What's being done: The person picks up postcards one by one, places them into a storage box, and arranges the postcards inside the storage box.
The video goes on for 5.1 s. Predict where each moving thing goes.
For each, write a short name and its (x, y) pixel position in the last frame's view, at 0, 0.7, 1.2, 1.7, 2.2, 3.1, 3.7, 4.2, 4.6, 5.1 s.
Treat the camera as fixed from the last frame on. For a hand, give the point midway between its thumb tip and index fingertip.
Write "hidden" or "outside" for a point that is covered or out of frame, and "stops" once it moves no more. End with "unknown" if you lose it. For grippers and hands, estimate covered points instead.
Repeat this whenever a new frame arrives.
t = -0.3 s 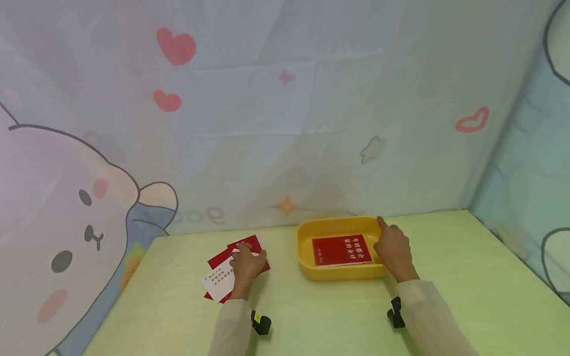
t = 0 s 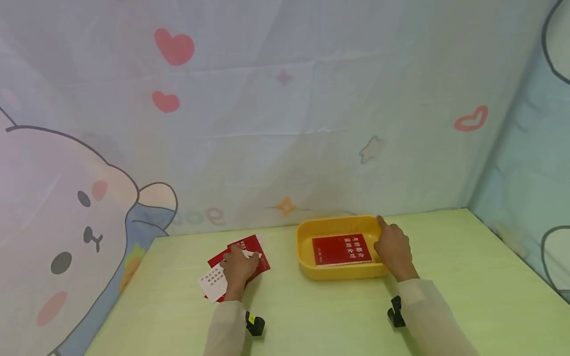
white postcard with lines of red text: (223, 277) (228, 276) (230, 275) (231, 274) (237, 270) (246, 263) (245, 255) (252, 245) (256, 240) (268, 237)
left hand: (258, 247) (250, 253) (253, 252) (256, 251) (246, 256) (246, 247) (239, 237) (241, 233) (245, 230) (256, 227)

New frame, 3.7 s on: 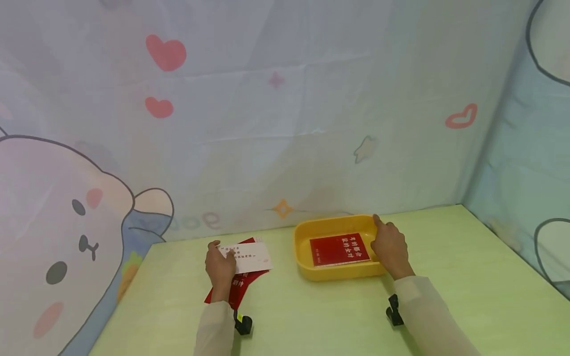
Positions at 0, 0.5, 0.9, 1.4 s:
white postcard with lines of red text: (243, 258) (251, 248) (254, 243) (266, 239)
left hand: (237, 240) (239, 236) (242, 233) (254, 229)

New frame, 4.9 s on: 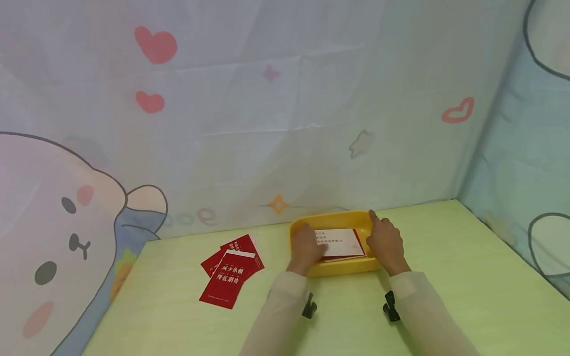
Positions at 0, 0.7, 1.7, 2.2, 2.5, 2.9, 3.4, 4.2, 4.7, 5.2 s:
left hand: (323, 233) (322, 235) (325, 238) (324, 236) (325, 225) (315, 215) (289, 214) (273, 234) (264, 245) (263, 254)

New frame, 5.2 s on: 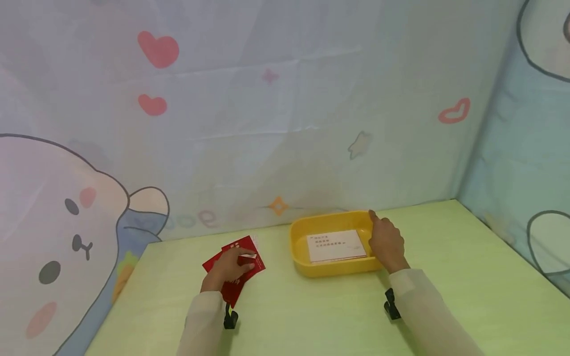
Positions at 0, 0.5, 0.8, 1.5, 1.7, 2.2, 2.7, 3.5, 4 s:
red postcard with white lettering: (229, 278) (233, 276) (235, 274) (240, 274) (241, 274) (247, 277) (253, 270) (258, 251) (269, 239)
left hand: (264, 255) (263, 252) (263, 251) (264, 253) (262, 253) (264, 249) (261, 239) (254, 226) (259, 219)

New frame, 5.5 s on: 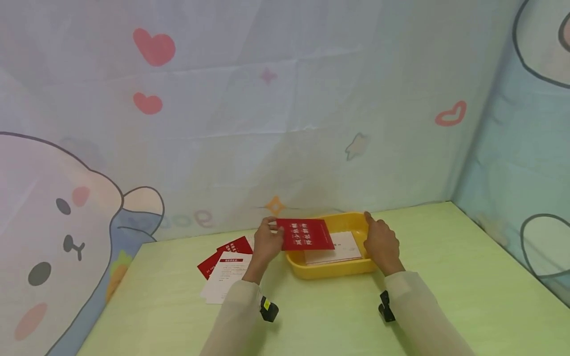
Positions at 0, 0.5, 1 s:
red postcard with white lettering: (304, 234) (311, 239) (319, 242)
left hand: (289, 218) (298, 221) (305, 231)

